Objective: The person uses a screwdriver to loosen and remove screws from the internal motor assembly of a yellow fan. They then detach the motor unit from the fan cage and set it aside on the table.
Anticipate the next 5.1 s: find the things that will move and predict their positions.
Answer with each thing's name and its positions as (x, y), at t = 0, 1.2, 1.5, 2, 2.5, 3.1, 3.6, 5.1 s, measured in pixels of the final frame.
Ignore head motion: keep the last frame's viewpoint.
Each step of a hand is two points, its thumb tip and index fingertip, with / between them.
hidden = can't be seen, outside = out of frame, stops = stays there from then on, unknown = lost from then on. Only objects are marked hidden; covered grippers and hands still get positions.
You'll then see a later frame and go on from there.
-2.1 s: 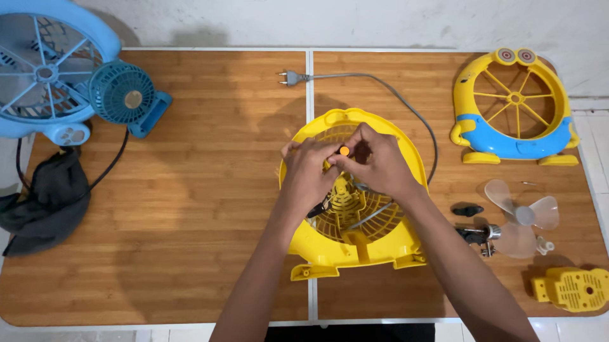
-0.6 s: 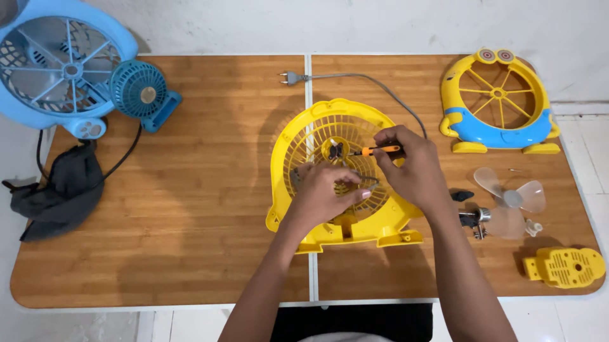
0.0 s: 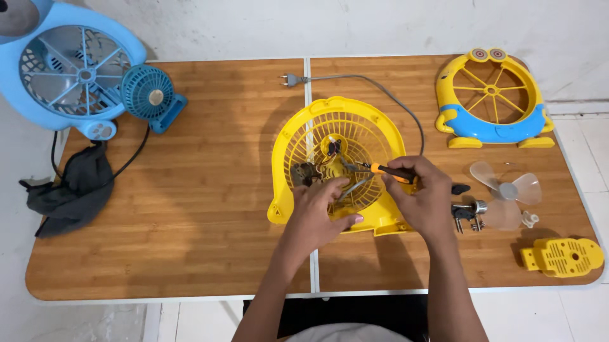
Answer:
orange and black screwdriver: (385, 171) (431, 201) (411, 210) (406, 215) (411, 216) (419, 222) (421, 223) (422, 229)
yellow rear fan cage with motor: (339, 166) (331, 160) (330, 157) stops
left hand: (362, 223)/(348, 181) (347, 212)/(356, 196) (346, 213)/(355, 199) (356, 218)/(365, 202) (381, 231)/(387, 224) (406, 232)/(407, 220) (409, 236)/(408, 219) (352, 225)/(340, 230)
right hand: (387, 176)/(394, 165) (430, 206)/(439, 196) (409, 210)/(417, 201) (396, 208)/(407, 200) (408, 220)/(422, 210) (419, 229)/(430, 218) (422, 230)/(436, 220) (373, 217)/(377, 205)

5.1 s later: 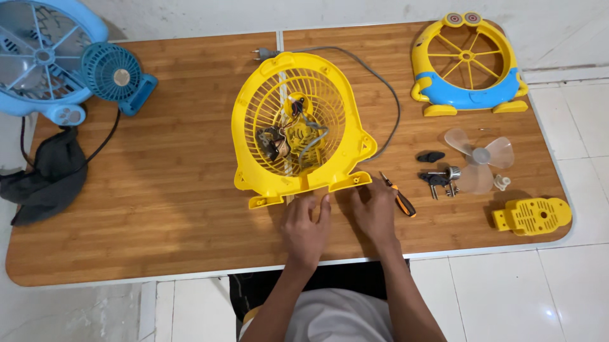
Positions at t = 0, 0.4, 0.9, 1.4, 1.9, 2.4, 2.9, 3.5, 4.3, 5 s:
yellow rear fan cage with motor: (298, 127) (297, 127) (296, 126) (291, 125) (286, 124) (282, 124) (288, 125) stops
gray power cord with plug: (377, 75) (377, 75) (377, 75) (377, 75) (377, 75) (373, 79) (376, 90) (393, 88) (403, 90) (412, 90)
left hand: (327, 198)/(315, 203) (324, 194)/(307, 182) (315, 190)/(308, 179) (309, 188)/(302, 176) (298, 187)/(292, 176) (292, 185)/(285, 174) (300, 184)/(294, 175) (299, 181)/(292, 172) (304, 182)/(298, 172) (305, 182)/(298, 171)
right hand: (348, 189)/(353, 177) (354, 188)/(357, 174) (369, 179)/(374, 170) (346, 185)/(354, 183) (327, 183)/(331, 172) (311, 182)/(315, 169) (316, 180)/(317, 171) (345, 177)/(350, 169) (327, 173)/(331, 166) (347, 174)/(354, 168)

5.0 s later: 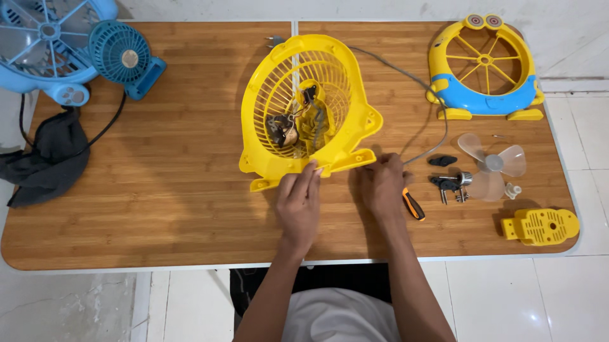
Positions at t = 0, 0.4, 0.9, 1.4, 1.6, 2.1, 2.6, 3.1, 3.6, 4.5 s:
left hand: (319, 173)/(313, 161) (324, 171)/(318, 162) (329, 172)/(323, 159) (334, 175)/(332, 161) (334, 175)/(333, 162) (318, 170)/(314, 161) (290, 164)/(283, 155) (283, 155)/(273, 143) (273, 150)/(242, 128) (276, 142)/(252, 120)
right hand: (358, 169)/(365, 163) (366, 169)/(371, 163) (368, 178)/(373, 165) (378, 171)/(383, 165) (372, 168)/(379, 161) (362, 163)/(368, 158) (361, 163)/(368, 157) (353, 156)/(359, 150) (341, 145)/(346, 137) (321, 134)/(331, 130)

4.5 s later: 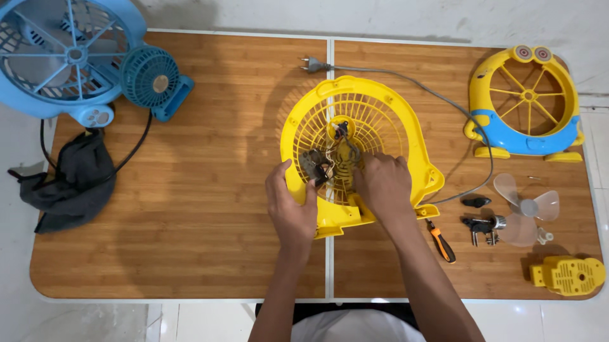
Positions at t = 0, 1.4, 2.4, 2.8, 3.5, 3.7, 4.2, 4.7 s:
orange and black screwdriver: (440, 240) (440, 240) (440, 240) (440, 240) (440, 240) (440, 240) (436, 226) (432, 226)
left hand: (311, 182)/(288, 161) (314, 180)/(294, 161) (315, 183)/(297, 168) (319, 188)/(298, 168) (361, 205)/(350, 194) (385, 218)/(381, 214) (448, 253)/(446, 240) (439, 236)/(430, 220)
right hand: (355, 169)/(366, 165) (353, 166)/(355, 156) (353, 163)/(358, 149) (363, 178)/(367, 162) (386, 209)/(391, 192) (408, 215)/(415, 200) (459, 234)/(467, 227) (452, 247)/(459, 235)

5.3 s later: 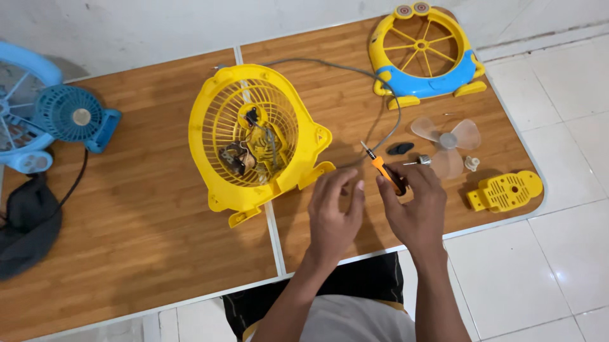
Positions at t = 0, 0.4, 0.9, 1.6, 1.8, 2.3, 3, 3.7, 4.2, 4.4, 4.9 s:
orange and black screwdriver: (383, 169) (328, 158) (287, 143) (300, 144) (294, 143) (285, 143) (277, 144) (275, 143) (270, 139) stops
yellow rear fan cage with motor: (254, 141) (254, 141) (255, 140) (270, 151) stops
left hand: (360, 183)/(353, 172) (284, 172)/(275, 163) (232, 153)/(224, 147) (215, 130)/(202, 112) (212, 130)/(202, 111) (212, 132)/(202, 114) (210, 132)/(200, 113) stops
right hand: (380, 178)/(389, 167) (318, 167)/(323, 154) (267, 143)/(272, 130) (266, 133)/(275, 122) (260, 130)/(269, 120) (248, 131)/(253, 121) (241, 137)/(240, 127) (236, 134)/(250, 126) (242, 120)/(236, 111) (230, 128)/(230, 113) (238, 129)/(229, 114)

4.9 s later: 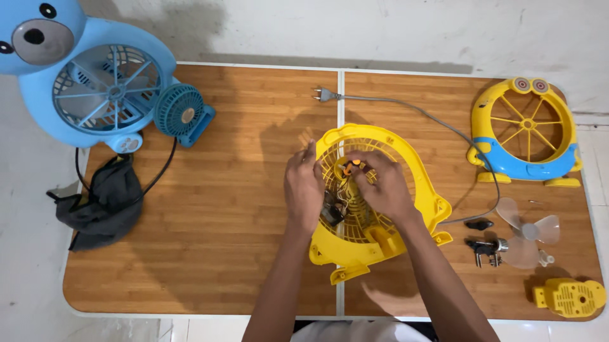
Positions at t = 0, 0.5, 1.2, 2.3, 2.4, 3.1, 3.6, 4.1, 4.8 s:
orange and black screwdriver: (352, 166) (349, 164) (347, 170) (347, 160) (347, 158) (350, 160) (349, 159) (353, 158) (363, 157)
yellow rear fan cage with motor: (374, 198) (370, 198) (367, 197) (363, 196) (361, 195) (362, 194) (359, 193) stops
left hand: (316, 161)/(312, 139) (337, 169)/(333, 141) (346, 173)/(341, 150) (346, 172)/(338, 135) (343, 172)/(338, 138) (340, 172)/(341, 142) (340, 165)/(338, 140) (329, 178)/(331, 172) (343, 175)/(335, 174)
right hand: (354, 170)/(349, 153) (349, 170)/(353, 151) (349, 172)/(344, 158) (342, 167)/(349, 156) (347, 165)/(348, 151) (353, 164)/(349, 147) (342, 167)/(347, 150) (351, 160)/(357, 146) (360, 158)/(369, 145)

